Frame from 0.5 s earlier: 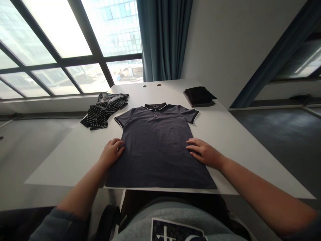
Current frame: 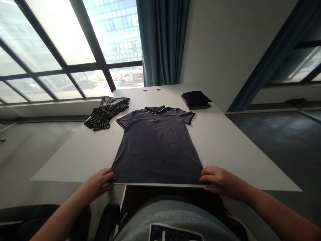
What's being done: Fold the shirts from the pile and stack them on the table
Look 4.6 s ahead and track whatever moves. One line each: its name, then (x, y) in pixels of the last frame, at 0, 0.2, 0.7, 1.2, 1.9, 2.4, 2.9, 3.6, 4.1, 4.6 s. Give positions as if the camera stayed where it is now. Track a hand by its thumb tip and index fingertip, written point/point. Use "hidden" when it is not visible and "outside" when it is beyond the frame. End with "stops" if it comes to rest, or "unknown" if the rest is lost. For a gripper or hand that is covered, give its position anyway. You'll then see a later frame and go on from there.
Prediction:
left hand: (111, 183)/(115, 181) (110, 182)/(114, 179) (108, 181)/(109, 184) (127, 163)/(129, 159) (135, 158)/(136, 147) (155, 133)/(153, 127) (149, 134)/(147, 127) (154, 135)/(154, 128) unknown
right hand: (205, 185)/(201, 183) (204, 185)/(200, 182) (203, 179)/(203, 184) (191, 163)/(184, 151) (184, 160)/(179, 147) (160, 135)/(159, 126) (164, 131)/(165, 123) stops

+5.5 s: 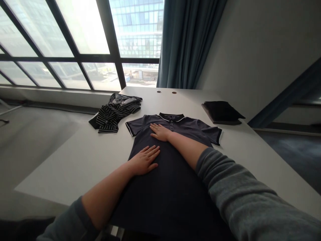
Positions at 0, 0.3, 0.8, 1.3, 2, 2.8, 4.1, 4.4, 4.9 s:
left hand: (158, 166)/(161, 152) (158, 166)/(161, 152) (158, 166)/(161, 151) (148, 147)/(151, 140) (134, 131)/(129, 122) (134, 128)/(135, 122) (137, 129)/(139, 127) (139, 132)/(142, 129) (144, 137)/(147, 135)
right hand: (150, 135)/(149, 127) (150, 128)/(150, 121) (152, 124)/(154, 119) (154, 122)/(154, 118) (155, 122)/(155, 122) (146, 116)/(146, 117) (153, 117)/(146, 117) (158, 123)/(153, 123) (161, 129)/(156, 132)

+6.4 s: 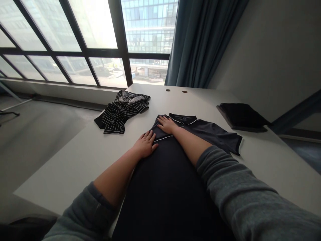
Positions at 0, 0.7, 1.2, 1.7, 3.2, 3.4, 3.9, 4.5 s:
dark gray polo shirt with white trim: (171, 165) (182, 168) (189, 172) (192, 172) (205, 173) (206, 174) (196, 172) (194, 171)
left hand: (158, 145)/(155, 135) (160, 145)/(160, 135) (177, 146)/(175, 137) (232, 163)/(223, 148) (211, 139)/(209, 134) (208, 138)/(208, 134) (203, 130)/(203, 130) (208, 134)/(207, 130)
right hand: (157, 125)/(157, 118) (227, 142)/(227, 135) (235, 141)/(232, 137) (238, 141)/(239, 138) (242, 128)/(239, 127) (236, 127)/(234, 126) (216, 140)/(210, 137) (223, 151)/(220, 147)

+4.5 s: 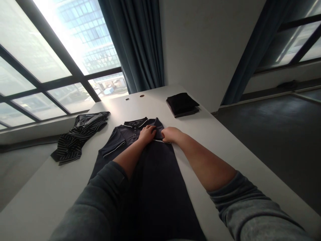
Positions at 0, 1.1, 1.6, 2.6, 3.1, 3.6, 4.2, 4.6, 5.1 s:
dark gray polo shirt with white trim: (147, 168) (145, 166) (144, 167) (141, 167) (141, 168) (141, 168) (141, 167) (143, 164) (142, 163)
left hand: (155, 131)/(156, 127) (160, 127)/(160, 123) (136, 144)/(138, 136) (121, 145)/(123, 142) (121, 145)/(124, 139) (122, 145)/(124, 139) (126, 140)/(128, 135) (154, 120)/(158, 117) (159, 119)/(158, 118)
right hand: (164, 142)/(163, 139) (161, 140)/(161, 138) (159, 139)/(154, 134) (154, 135)/(154, 136) (152, 138)/(153, 136) (154, 134)/(155, 134) (154, 136)/(154, 137) (155, 136)/(154, 137) (161, 143)/(158, 138)

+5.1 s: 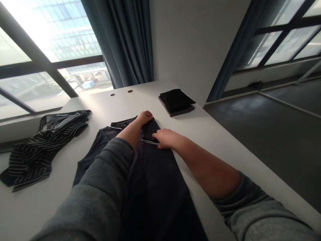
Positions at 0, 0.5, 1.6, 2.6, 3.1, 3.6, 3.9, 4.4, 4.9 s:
left hand: (153, 118)/(152, 117) (153, 117)/(154, 115) (152, 118)/(155, 118) (113, 142)/(113, 136) (97, 162)/(98, 155) stops
right hand: (158, 147)/(154, 141) (166, 146)/(161, 143) (168, 141)/(166, 135) (159, 147)/(156, 135) (160, 145)/(156, 137) (156, 133)/(151, 128) (155, 121)/(155, 120) (157, 118)/(158, 116) (148, 118)/(151, 118)

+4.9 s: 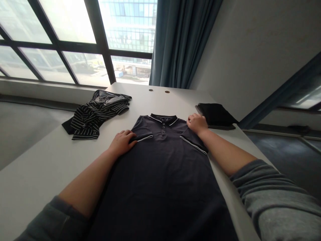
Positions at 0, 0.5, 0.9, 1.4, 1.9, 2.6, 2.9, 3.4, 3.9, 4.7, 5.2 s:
dark gray polo shirt with white trim: (160, 167) (152, 165) (153, 165) (154, 163) stops
left hand: (136, 141)/(137, 137) (135, 142)/(133, 139) (134, 141)/(133, 140) (133, 138)/(132, 138) (126, 133)/(126, 136) (121, 133)/(121, 134) (125, 134)/(125, 133) (132, 136)/(135, 131) (133, 138)/(131, 130) (144, 124)/(136, 119) (143, 124)/(133, 118)
right hand: (187, 120)/(188, 121) (144, 118)/(145, 116) (140, 117)/(140, 115) (138, 115)/(137, 115) (138, 115)/(137, 116) (139, 114)/(138, 113) (137, 122)/(134, 120) (135, 123)/(134, 116) (135, 120)/(136, 114) (185, 133)/(187, 125) (184, 132)/(187, 124)

